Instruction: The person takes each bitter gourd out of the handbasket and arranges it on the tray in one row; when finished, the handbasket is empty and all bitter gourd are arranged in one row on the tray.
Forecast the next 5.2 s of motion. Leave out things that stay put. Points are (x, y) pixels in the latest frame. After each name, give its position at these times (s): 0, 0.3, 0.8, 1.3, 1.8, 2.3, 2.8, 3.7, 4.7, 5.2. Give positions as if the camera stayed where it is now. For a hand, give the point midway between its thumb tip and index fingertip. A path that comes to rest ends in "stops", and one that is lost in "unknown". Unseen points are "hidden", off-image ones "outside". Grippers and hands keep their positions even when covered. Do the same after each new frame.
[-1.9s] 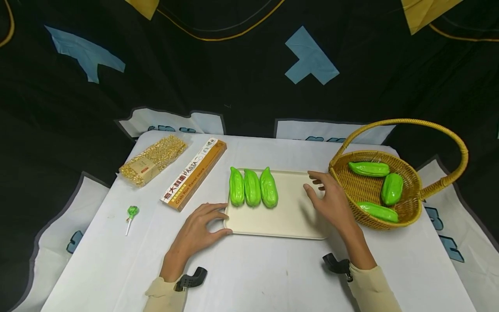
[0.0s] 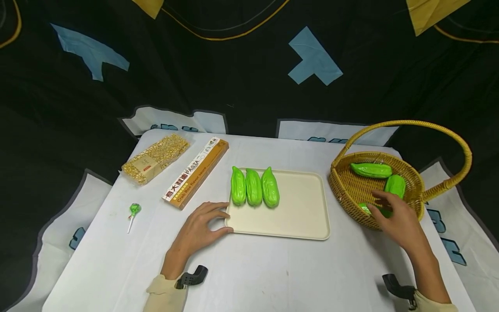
green bitter gourd: (377, 212) (377, 212) (375, 209) (371, 205) (370, 203) (373, 199) (373, 198) (358, 194) (319, 196) (305, 193)
right hand: (362, 198) (363, 201) (364, 205) (362, 205) (360, 202) (362, 197) (363, 195) (349, 190) (313, 192) (298, 187)

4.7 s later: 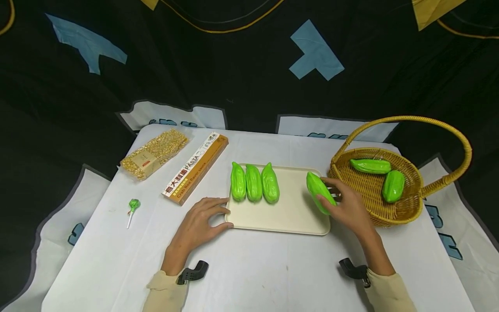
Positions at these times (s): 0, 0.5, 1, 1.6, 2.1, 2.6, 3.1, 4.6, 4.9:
green bitter gourd: (320, 192) (306, 189) (295, 187) (287, 185) stops
right hand: (313, 188) (299, 183) (288, 180) (281, 178) (278, 178) (281, 177) (295, 173) (341, 178) (351, 181)

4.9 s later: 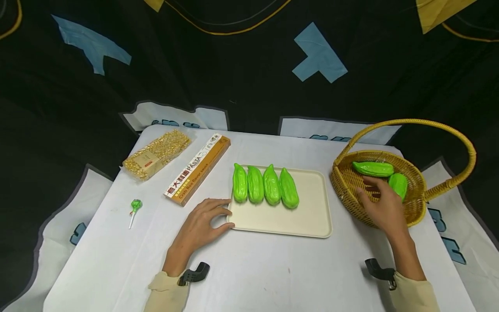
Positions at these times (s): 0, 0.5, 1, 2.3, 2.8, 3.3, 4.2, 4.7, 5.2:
green bitter gourd: (398, 187) (398, 187) (397, 186) (388, 182) (389, 180) (389, 179) (375, 179) (361, 183) (342, 186)
right hand: (354, 183) (369, 184) (385, 181) (384, 183) (384, 179) (383, 178) (370, 179) (357, 183) (338, 186)

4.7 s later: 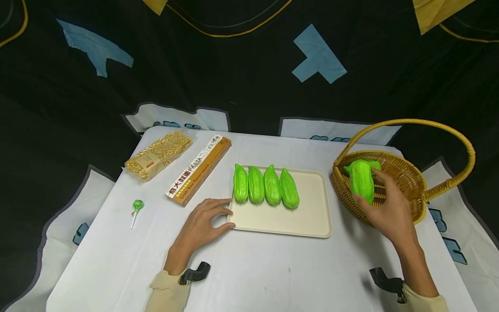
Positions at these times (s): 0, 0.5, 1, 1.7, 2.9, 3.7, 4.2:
green bitter gourd: (361, 183) (342, 186) (322, 187) (309, 190) (304, 191) stops
right hand: (357, 183) (337, 186) (318, 187) (304, 188) (302, 188) (324, 181) (342, 174)

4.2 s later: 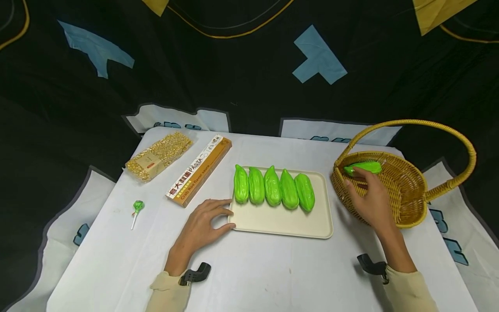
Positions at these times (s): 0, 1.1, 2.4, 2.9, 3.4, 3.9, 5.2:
green bitter gourd: (363, 168) (362, 169) (357, 171) (355, 172) (357, 174) (365, 175) (351, 184)
right hand: (342, 175) (364, 168) (355, 166) (349, 165) (352, 166) (360, 167) (348, 175)

